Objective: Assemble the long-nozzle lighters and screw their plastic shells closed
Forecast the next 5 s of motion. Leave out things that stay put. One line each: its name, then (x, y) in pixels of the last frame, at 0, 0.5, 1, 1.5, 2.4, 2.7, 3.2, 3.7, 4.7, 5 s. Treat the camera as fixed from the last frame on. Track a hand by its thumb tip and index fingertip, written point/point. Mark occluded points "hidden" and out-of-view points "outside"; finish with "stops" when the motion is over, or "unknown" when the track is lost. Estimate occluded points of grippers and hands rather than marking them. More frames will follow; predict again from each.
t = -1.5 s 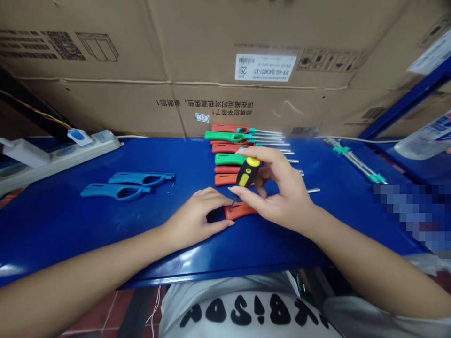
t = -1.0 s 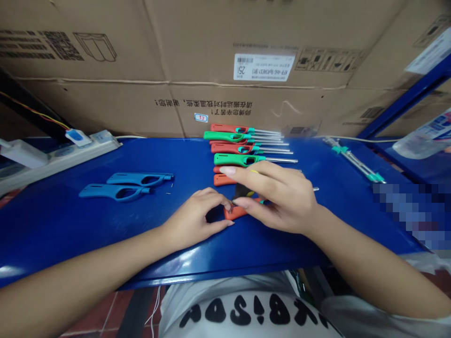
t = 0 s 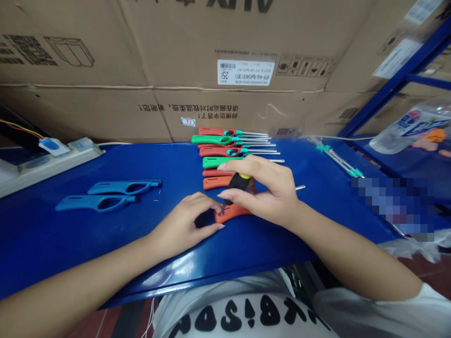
black and yellow screwdriver: (237, 186) (230, 179) (236, 183) (230, 185) (231, 185) (234, 190) (228, 190) (231, 193) (232, 190) (227, 196)
right hand: (224, 193)/(215, 171) (240, 174)/(215, 146) (225, 192)/(219, 164) (239, 179)/(209, 161) (223, 194)/(212, 165) (221, 199)/(211, 174) (238, 183)/(208, 163) (224, 204)/(211, 184) (231, 193)/(217, 180) (232, 200)/(210, 186)

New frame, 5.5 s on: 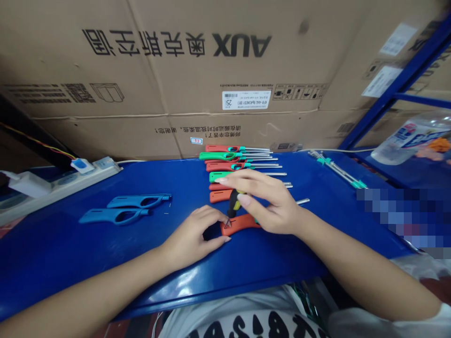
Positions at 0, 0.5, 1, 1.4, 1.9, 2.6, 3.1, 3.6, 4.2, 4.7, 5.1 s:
black and yellow screwdriver: (234, 203) (230, 209) (234, 207) (261, 173) (318, 151) (306, 164) (308, 157) (305, 169) stops
orange long-nozzle lighter: (247, 222) (246, 223) (247, 225) (256, 224) (258, 222) (236, 161) (233, 163) stops
blue lighter shell half: (140, 200) (140, 200) (140, 200) (140, 200) (140, 200) (140, 200) (140, 200) (140, 200) (142, 190) (222, 238) (235, 218)
blue lighter shell half with inner parts: (140, 203) (140, 203) (140, 203) (140, 203) (140, 203) (140, 203) (140, 203) (140, 203) (143, 193) (223, 247) (235, 223)
left hand: (230, 238)/(230, 227) (229, 239)/(231, 226) (232, 238)/(233, 226) (226, 234)/(231, 222) (238, 226)/(246, 219) (222, 164)/(225, 160) (200, 166)/(204, 157) (158, 191)/(160, 184) (157, 186)/(155, 184) (224, 240)/(233, 238) (223, 232)/(229, 213)
right hand: (239, 201)/(220, 185) (237, 208)/(214, 203) (234, 211)/(214, 201) (260, 161)/(251, 148) (308, 154)/(309, 153) (304, 170)/(297, 166) (302, 157)/(296, 156) (273, 171)/(259, 168) (266, 175)/(259, 176) (237, 268)/(234, 251) (250, 230)/(262, 221)

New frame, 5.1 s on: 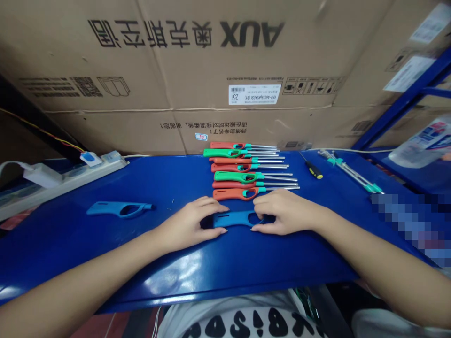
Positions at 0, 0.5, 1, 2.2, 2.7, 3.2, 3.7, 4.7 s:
blue lighter shell half: (237, 219) (239, 208) (237, 213) (239, 207) stops
blue lighter shell half with inner parts: (237, 223) (239, 219) (243, 241) (242, 226) (239, 226) (236, 226) (232, 226) (241, 225)
metal nozzle tube with wires: (354, 175) (354, 175) (354, 175) (354, 175) (353, 164) (353, 153) (287, 189) (279, 224)
left hand: (225, 231)/(232, 212) (223, 226)/(230, 209) (225, 228)/(227, 215) (224, 237)/(227, 226) (223, 234)/(223, 225) (218, 233)/(219, 224) (215, 194)/(216, 172) (229, 224)/(240, 219)
right hand: (253, 230)/(266, 222) (256, 206)/(258, 206) (254, 227)/(265, 229) (267, 184)/(264, 185) unknown

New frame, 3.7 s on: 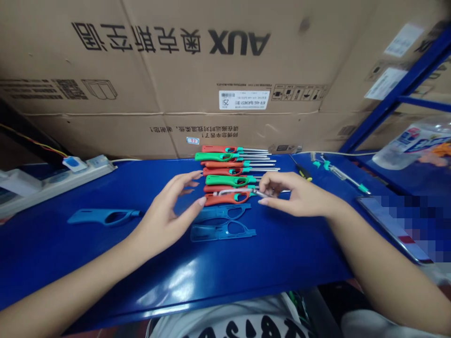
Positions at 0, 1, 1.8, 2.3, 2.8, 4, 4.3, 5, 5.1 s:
blue lighter shell half with inner parts: (221, 232) (231, 230) (227, 236) stops
metal nozzle tube with wires: (276, 193) (269, 228) (265, 219) (261, 218) (261, 218) (249, 231) (248, 230) (246, 228) (246, 227)
left hand: (205, 200)/(206, 177) (219, 230)/(230, 225) (221, 226)/(228, 221) (221, 225)/(227, 220) (220, 225)/(225, 222) (231, 239)/(233, 239) (231, 236)/(232, 236) (229, 236)/(230, 234) (229, 235)/(229, 232)
right hand: (262, 201)/(265, 196) (264, 231)/(262, 234) (265, 230)/(255, 225) (250, 226)/(246, 226) (250, 225)/(245, 225) (238, 238)/(237, 238) (237, 237)/(235, 234) (239, 233)/(233, 231) (239, 231)/(233, 229)

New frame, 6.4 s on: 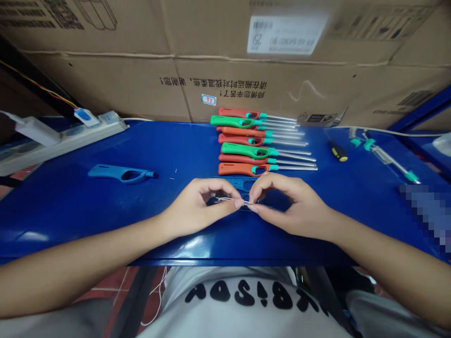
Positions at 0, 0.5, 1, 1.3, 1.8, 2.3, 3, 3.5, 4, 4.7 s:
metal nozzle tube with wires: (268, 207) (268, 204) (267, 205) (267, 205) (267, 205) (267, 208) (269, 212) (277, 214) (279, 211) (286, 208)
left hand: (245, 204)/(244, 205) (246, 206)/(244, 205) (246, 209)/(247, 208) (246, 209)/(248, 209) (244, 206)/(246, 206) (244, 207)/(246, 205) (241, 207)/(246, 204) (239, 208)/(245, 207) (239, 208)/(248, 201) (234, 200)/(247, 198)
right hand: (254, 208)/(254, 205) (254, 207)/(249, 206) (253, 207)/(250, 210) (253, 205)/(250, 209) (254, 204)/(252, 204) (253, 206)/(249, 208) (258, 218)/(255, 214) (267, 216)/(261, 231) (283, 218)/(284, 219) (291, 210)/(296, 214)

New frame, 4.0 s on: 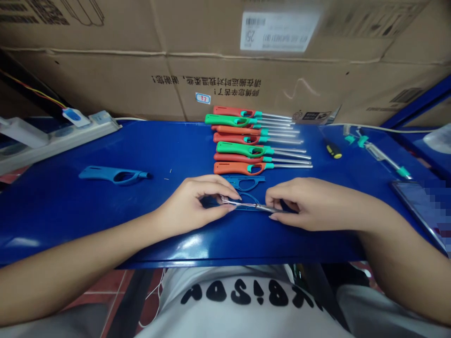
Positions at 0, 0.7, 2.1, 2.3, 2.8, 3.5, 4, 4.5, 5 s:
metal nozzle tube with wires: (274, 209) (281, 206) (282, 206) (282, 205) (284, 202) (283, 202) (281, 201) (280, 198) (278, 202)
left hand: (233, 207)/(243, 200) (229, 199)/(242, 197) (230, 204)/(237, 203) (229, 205)/(238, 203) (230, 212)/(237, 200) (230, 212)/(237, 200) (231, 213)/(238, 202) (233, 212)/(234, 207) (229, 213)/(238, 200)
right hand: (278, 216)/(279, 217) (287, 208)/(292, 212) (264, 212)/(272, 212) (263, 210)/(274, 210) (266, 208)/(278, 207) (246, 202)/(245, 200) (244, 199)/(248, 201) (247, 197)/(250, 200) (260, 208)/(257, 209)

